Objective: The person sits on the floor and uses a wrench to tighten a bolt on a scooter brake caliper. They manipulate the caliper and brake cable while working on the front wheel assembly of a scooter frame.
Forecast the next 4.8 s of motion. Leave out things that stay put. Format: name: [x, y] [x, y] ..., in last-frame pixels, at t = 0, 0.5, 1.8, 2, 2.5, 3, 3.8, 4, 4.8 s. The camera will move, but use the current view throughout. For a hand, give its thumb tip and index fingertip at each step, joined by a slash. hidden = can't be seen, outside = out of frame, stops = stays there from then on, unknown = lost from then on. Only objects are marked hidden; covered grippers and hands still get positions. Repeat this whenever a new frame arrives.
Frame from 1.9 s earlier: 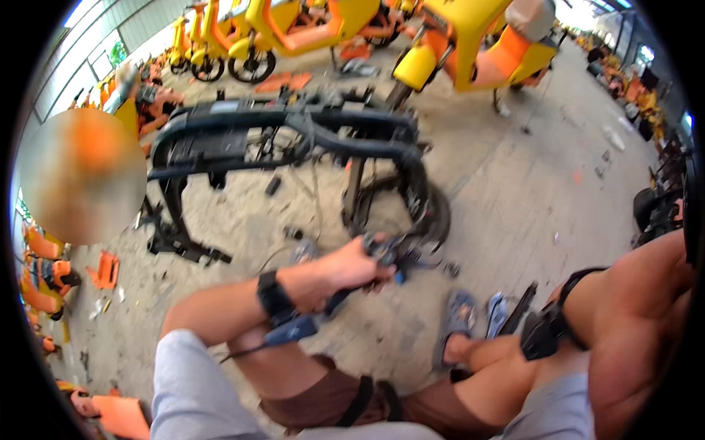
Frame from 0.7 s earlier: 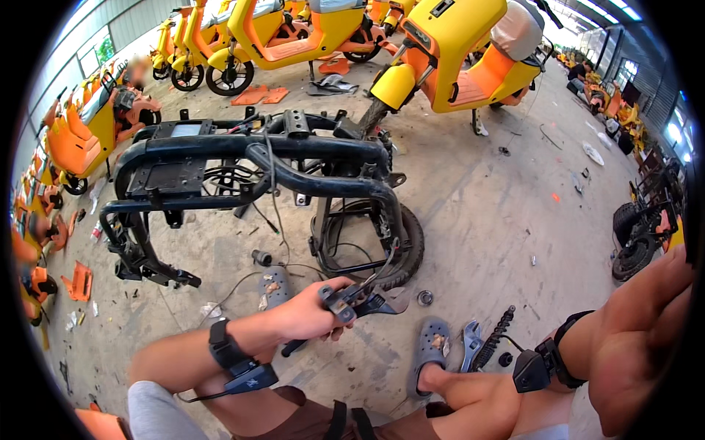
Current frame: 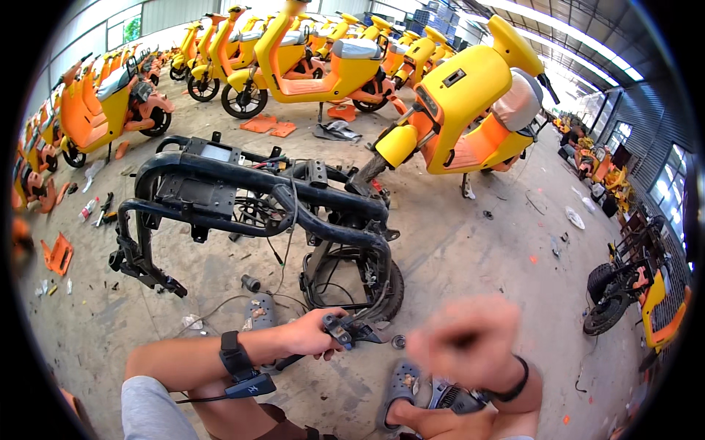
black brake lever assembly with cable: [338, 329] [345, 321] [346, 321] [345, 322] [341, 323] [333, 322] [327, 321] [331, 320] [354, 298]
black-handled adjustable wrench: [361, 332] [372, 326] [369, 326] [370, 328] [367, 327] [366, 325] [358, 325] [362, 325] [379, 295]
left hand: [343, 345]/[353, 329] [353, 338]/[359, 325] [347, 337]/[359, 322] [350, 338]/[358, 322] [348, 340]/[353, 325] [350, 336]/[355, 320] [343, 337]/[348, 323] [347, 337]/[352, 321] [370, 314]/[367, 293]
right hand: [406, 345]/[419, 343] [413, 342]/[411, 330] outside outside [429, 316]/[436, 308] [422, 320]/[428, 309] [602, 377]/[607, 379] [599, 386]/[608, 385] [384, 323]/[379, 322]

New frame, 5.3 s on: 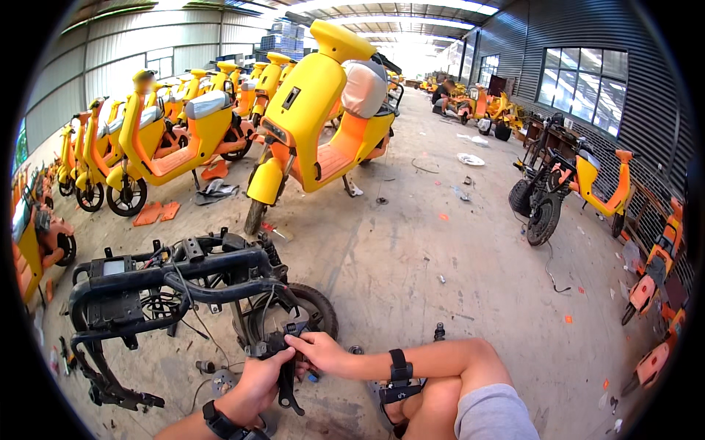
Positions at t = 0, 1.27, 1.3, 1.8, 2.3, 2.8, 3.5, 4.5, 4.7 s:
black brake lever assembly with cable: [273, 346] [269, 340] [270, 340] [269, 334] [256, 338] [265, 331] [273, 339] [265, 333] [264, 332]
black-handled adjustable wrench: [290, 350] [294, 339] [295, 339] [301, 332] [311, 351] [318, 348] [318, 344] [304, 342] [303, 341]
left hand: [290, 350]/[295, 343] [266, 353]/[269, 321] [262, 350]/[269, 320] [269, 339]/[270, 323] [264, 343]/[256, 326] [261, 332]/[262, 318] [251, 320]/[282, 329] [245, 319]/[261, 329] [244, 319]/[261, 327]
right hand: [288, 336]/[290, 354] [303, 347]/[312, 358] [304, 347]/[313, 358] [306, 339]/[314, 353] [298, 341]/[297, 350] [300, 336]/[297, 338] [307, 336]/[310, 351] [301, 343]/[306, 357] [299, 342]/[303, 356]

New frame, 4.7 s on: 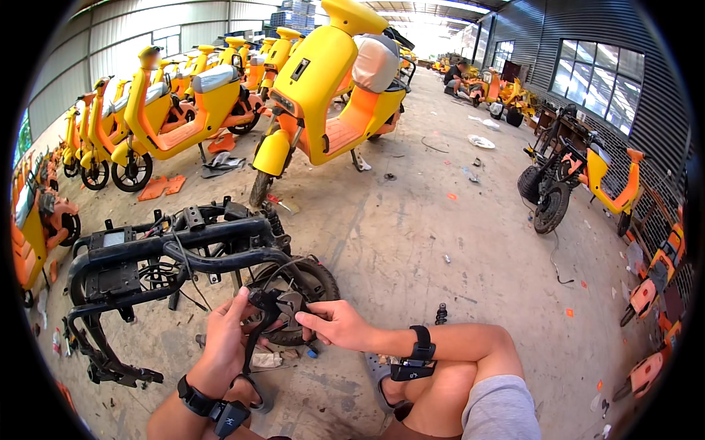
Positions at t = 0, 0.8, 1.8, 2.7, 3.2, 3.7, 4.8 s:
black brake lever assembly with cable: [263, 304] [264, 301] [266, 309] [273, 307] [273, 306] [281, 310] [248, 286]
black-handled adjustable wrench: [303, 315] [300, 315] [296, 316] [303, 314] [304, 315] [295, 325] [317, 271]
left hand: [243, 289]/[260, 299] [251, 286]/[260, 303] [266, 298]/[266, 310] [264, 300]/[268, 312] [262, 299]/[267, 313] [271, 302]/[273, 318] [233, 282]/[239, 291]
right hand: [299, 315]/[302, 331] [301, 320]/[301, 323] [296, 317]/[305, 329] [299, 323]/[314, 318] [300, 323]/[308, 312] [303, 336]/[305, 322] [311, 287]/[300, 285]

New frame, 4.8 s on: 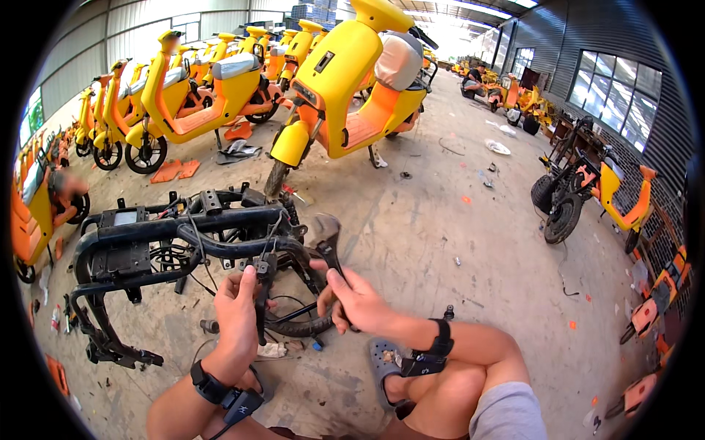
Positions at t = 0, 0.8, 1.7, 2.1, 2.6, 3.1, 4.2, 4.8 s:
black-handled adjustable wrench: [334, 264] [307, 297] [309, 299] [313, 301] [306, 303] [302, 304] [303, 300] [317, 301]
left hand: [247, 270]/[253, 279] [234, 263]/[241, 269] [252, 266]/[258, 275] [260, 270]/[264, 273] [255, 273]/[259, 279] [254, 274]/[256, 279] [251, 271]/[255, 278] [264, 272]/[270, 280]
right hand: [327, 279]/[315, 277] [321, 304]/[308, 295] [325, 306]/[311, 297] [325, 308]/[312, 300] [320, 312]/[307, 294] [316, 311]/[300, 297] [319, 307]/[301, 286] [325, 311]/[312, 294]

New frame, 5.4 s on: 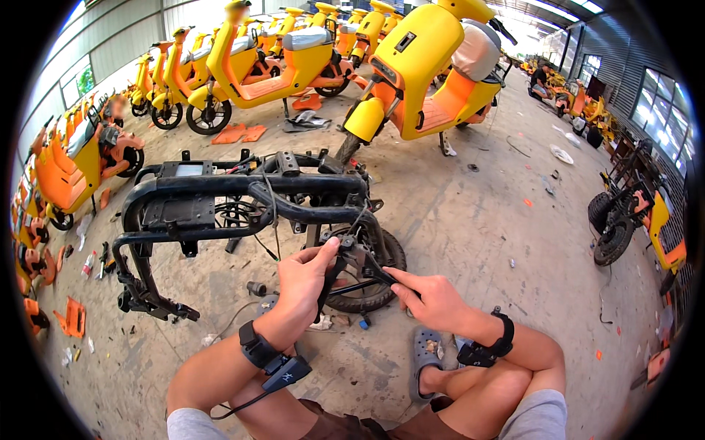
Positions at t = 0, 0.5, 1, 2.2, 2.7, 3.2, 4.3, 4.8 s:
black brake lever assembly with cable: [342, 247] [343, 252] [334, 256] [330, 263] [331, 266] [340, 256] stops
black-handled adjustable wrench: [382, 275] [386, 280] [375, 281] [376, 274] [372, 279] [385, 291] [378, 283] [383, 282]
left hand: [333, 241]/[338, 252] [332, 242]/[336, 251] [328, 247]/[330, 255] [325, 251]/[327, 262] [329, 257]/[333, 266] [332, 249]/[337, 261] [333, 248]/[334, 259] [339, 250]/[335, 259]
right hand: [396, 290]/[387, 268] [395, 286]/[380, 277] [388, 291]/[375, 272] [393, 292]/[383, 268] [399, 290]/[385, 274] [401, 298]/[388, 281] [391, 293]/[382, 286] [392, 292]/[388, 280]

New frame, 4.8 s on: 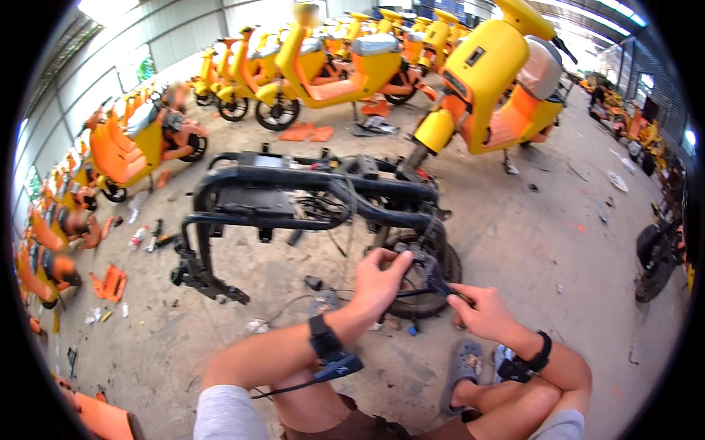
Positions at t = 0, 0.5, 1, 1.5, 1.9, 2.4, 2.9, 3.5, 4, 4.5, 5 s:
black brake lever assembly with cable: [411, 257] [412, 256] [394, 258] [400, 259] [407, 259] [402, 257] [399, 263] [397, 266] [407, 265] stops
black-handled adjustable wrench: [444, 288] [439, 293] [430, 289] [438, 290] [444, 294] [439, 290] [433, 294] [431, 294] [443, 298] stops
left hand: [408, 253]/[402, 261] [408, 252]/[403, 260] [389, 250]/[387, 256] [392, 249]/[392, 256] [402, 249]/[400, 260] [397, 249]/[394, 264] [396, 255]/[392, 267] [393, 256]/[388, 268] [402, 254]/[397, 266] [407, 253]/[403, 268] [406, 253]/[403, 268]
right hand: [451, 298]/[447, 287] [449, 304]/[440, 296] [442, 300]/[431, 288] [447, 300]/[436, 285] [451, 302]/[441, 293] [449, 299]/[439, 290] [444, 303]/[434, 294] [440, 304]/[427, 295] [447, 302]/[434, 298] [449, 305]/[437, 297] [449, 307]/[444, 295]

